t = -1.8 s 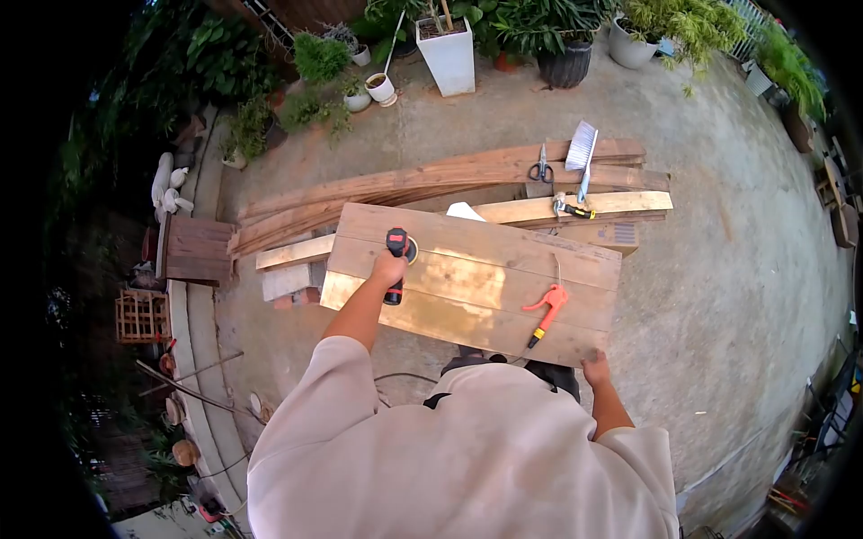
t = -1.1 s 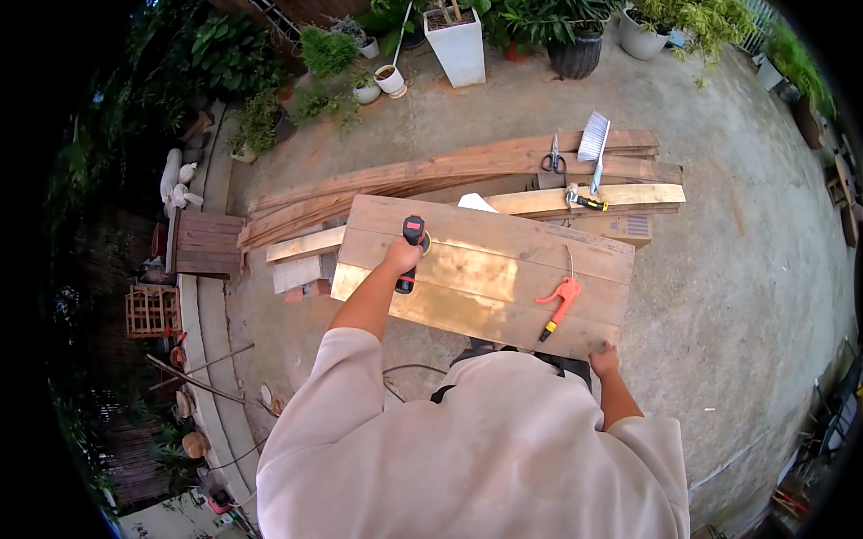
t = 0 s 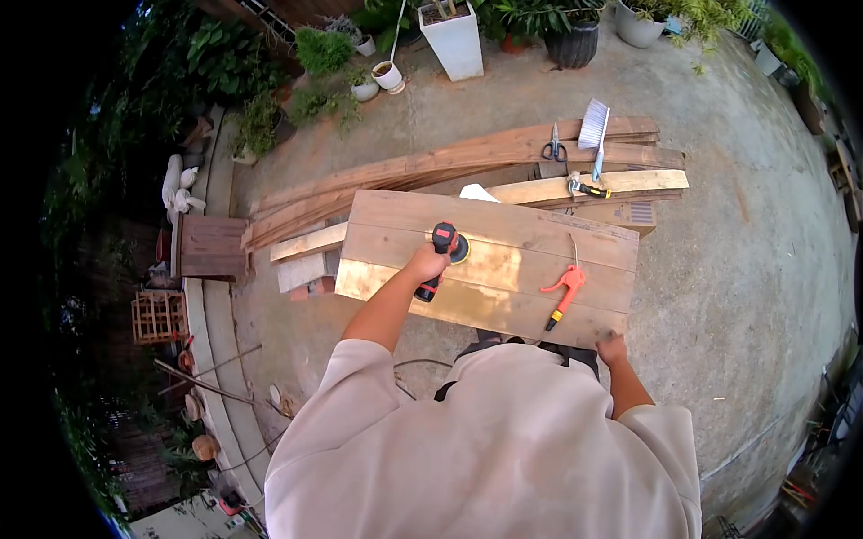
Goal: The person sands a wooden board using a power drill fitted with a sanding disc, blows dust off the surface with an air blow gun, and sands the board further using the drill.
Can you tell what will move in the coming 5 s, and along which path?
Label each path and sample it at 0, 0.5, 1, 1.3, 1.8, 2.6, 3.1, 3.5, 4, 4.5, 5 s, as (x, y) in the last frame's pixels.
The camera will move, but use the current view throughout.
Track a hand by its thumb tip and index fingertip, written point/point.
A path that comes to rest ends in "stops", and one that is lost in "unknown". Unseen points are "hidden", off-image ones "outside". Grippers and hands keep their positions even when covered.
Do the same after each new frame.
red and black cordless drill with sanding disc: (444, 247) (410, 264) (412, 259) (414, 268) (410, 260) (419, 250) (397, 253) (378, 266) (384, 268) (379, 264) (365, 259)
left hand: (445, 259)/(443, 259) (413, 279)/(411, 277) (412, 274)/(410, 272) (415, 283)/(413, 280) (414, 273)/(413, 272) (421, 266)/(420, 265) (405, 269)/(403, 267) (383, 280)/(382, 278) (389, 281)/(387, 280) (384, 277)/(383, 277) (371, 271)/(370, 271)
right hand: (596, 344)/(614, 329) (596, 344)/(613, 329) (595, 346)/(614, 330) (594, 345)/(614, 330) (594, 344)/(613, 330) (593, 344)/(613, 330) (594, 344)/(614, 330) (592, 346)/(612, 332) (586, 347)/(603, 332) (582, 348)/(600, 334) (577, 354)/(596, 340)

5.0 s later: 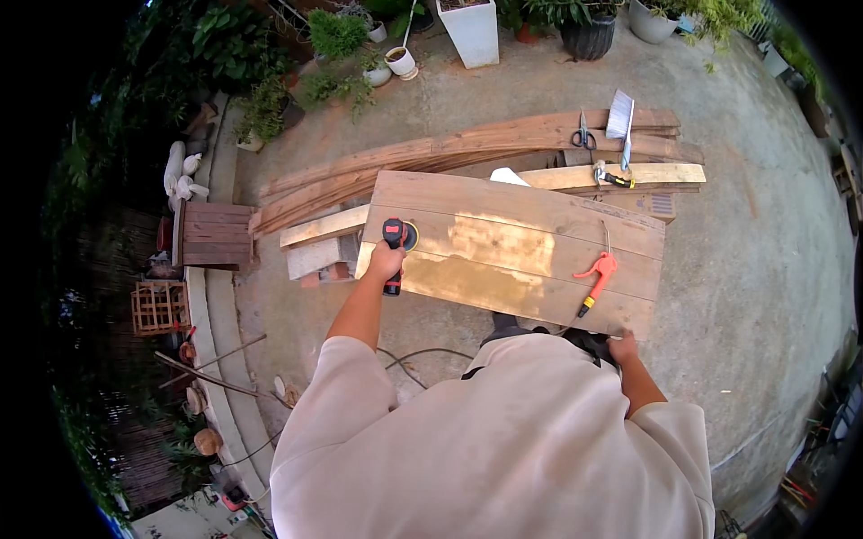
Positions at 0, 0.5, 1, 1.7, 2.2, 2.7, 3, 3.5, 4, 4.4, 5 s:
red and black cordless drill with sanding disc: (395, 240) (413, 238) (421, 233) (419, 228) (422, 222) (433, 213) (430, 211) (432, 211) (431, 207) (486, 222) (390, 356)
left hand: (403, 253)/(400, 253) (420, 253)/(418, 253) (424, 247)/(422, 247) (426, 244)/(424, 243) (430, 237)/(428, 236) (440, 227)/(437, 226) (437, 223)/(434, 224) (438, 225)/(436, 226) (436, 221)/(434, 222) (488, 238)/(485, 235) (403, 364)/(400, 362)
right hand: (607, 341)/(624, 327) (601, 337)/(616, 322) (603, 330)/(616, 320) (605, 330)/(614, 321) (603, 331)/(613, 322) (603, 333)/(612, 325) (604, 333)/(613, 327) (602, 333)/(609, 326) (601, 331)/(610, 323) (597, 294)/(615, 297) (585, 272)/(596, 275)

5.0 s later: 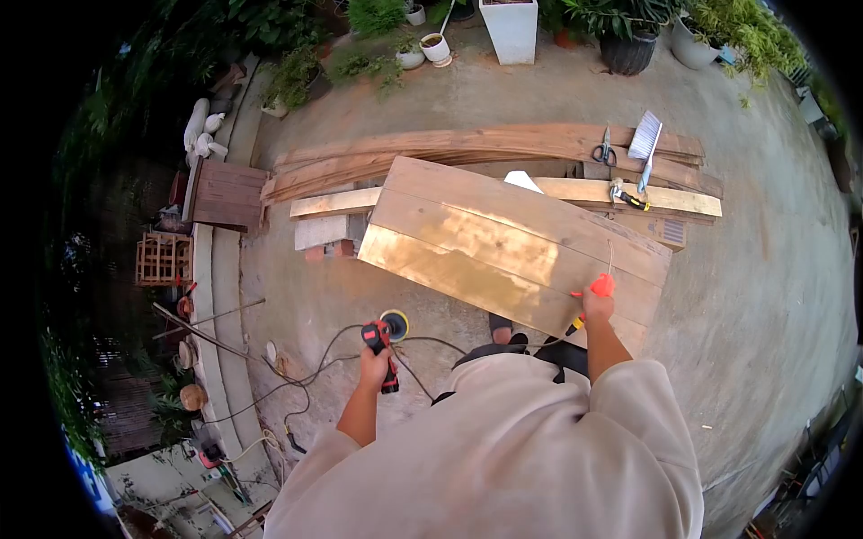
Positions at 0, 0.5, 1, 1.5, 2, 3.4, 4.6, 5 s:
red and black cordless drill with sanding disc: (379, 341) (437, 455) (482, 492) (492, 500) (490, 496) (390, 444) (291, 383) (299, 332)
orange air blow gun: (597, 292) (585, 345) (592, 382) (607, 379) (583, 390) (327, 224) (341, 152) (341, 152)
left hand: (390, 351)/(388, 348) (453, 465)/(448, 464) (501, 498)/(496, 496) (511, 505)/(506, 504) (508, 503)/(501, 502) (404, 449)/(400, 447) (297, 388)/(299, 391) (300, 344)/(301, 337)
right hand: (584, 288)/(594, 292) (572, 351)/(575, 356) (582, 393)/(589, 398) (599, 387)/(604, 389) (581, 378)/(578, 384) (310, 222)/(313, 225) (333, 166)/(343, 150) (418, 287)/(428, 275)

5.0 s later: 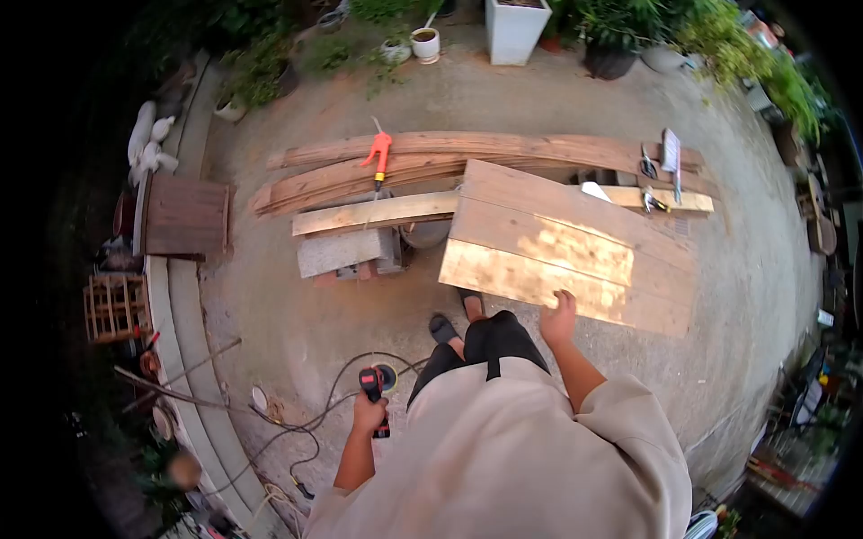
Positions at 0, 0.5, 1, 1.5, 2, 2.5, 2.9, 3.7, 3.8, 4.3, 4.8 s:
red and black cordless drill with sanding disc: (374, 387) (487, 288) (529, 248) (523, 248) (530, 249) (523, 249) (532, 249) (529, 253) (518, 244) (520, 241) (586, 272)
left hand: (383, 402)/(376, 392) (493, 307)/(484, 298) (535, 265)/(523, 257) (532, 266)/(518, 259) (539, 264)/(528, 261) (535, 261)/(527, 271) (541, 262)/(533, 274) (530, 279)/(521, 276) (524, 272)/(515, 271) (523, 268)/(520, 268) (589, 314)/(586, 298)
right hand: (546, 306)/(556, 293) (623, 351)/(633, 346) (655, 364)/(658, 350) (635, 371)/(638, 366) (639, 365)/(641, 362) (632, 372)/(634, 370) (637, 355)/(641, 349) (628, 333)/(637, 318) (628, 333)/(637, 317) (629, 332)/(636, 318) (646, 276)/(636, 245)

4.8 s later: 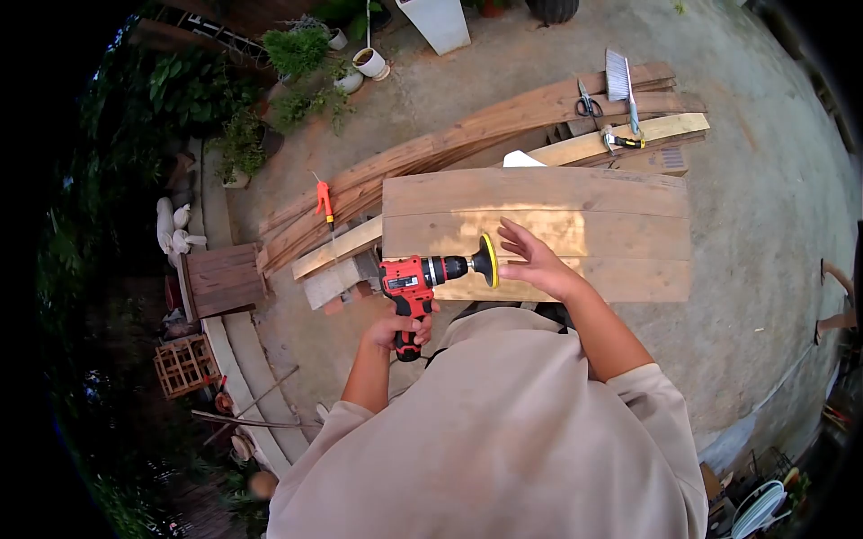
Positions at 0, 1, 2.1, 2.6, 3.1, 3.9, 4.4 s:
red and black cordless drill with sanding disc: (418, 283) (402, 259) (390, 263) (377, 263) (381, 258) (361, 259) (366, 261)
left hand: (417, 327)/(434, 307) (412, 277)/(406, 277) (398, 281)/(395, 283) (388, 284)/(382, 287) (390, 277)/(384, 281) (375, 276)/(371, 281) (376, 282)/(372, 286)
right hand: (500, 267)/(503, 226) (599, 328)/(604, 329) (591, 301)/(605, 289) stops

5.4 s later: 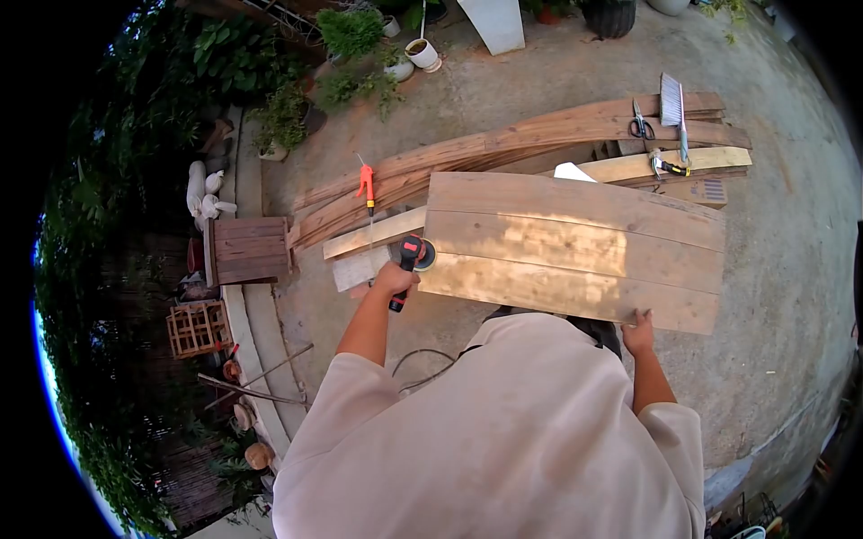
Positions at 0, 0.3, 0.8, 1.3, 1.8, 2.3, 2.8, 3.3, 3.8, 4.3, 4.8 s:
red and black cordless drill with sanding disc: (413, 257) (428, 258) (435, 254) (451, 258) (464, 259) (480, 227) (486, 216) (477, 215) (470, 218) (472, 232) (479, 241)
left hand: (417, 278)/(410, 281) (431, 282)/(424, 283) (441, 278)/(432, 280) (453, 283)/(444, 283) (463, 284)/(454, 284) (487, 254)/(481, 256) (491, 243)/(485, 243) (482, 243)/(475, 242) (476, 245)/(468, 247) (473, 259)/(466, 258) (474, 264)/(467, 263)

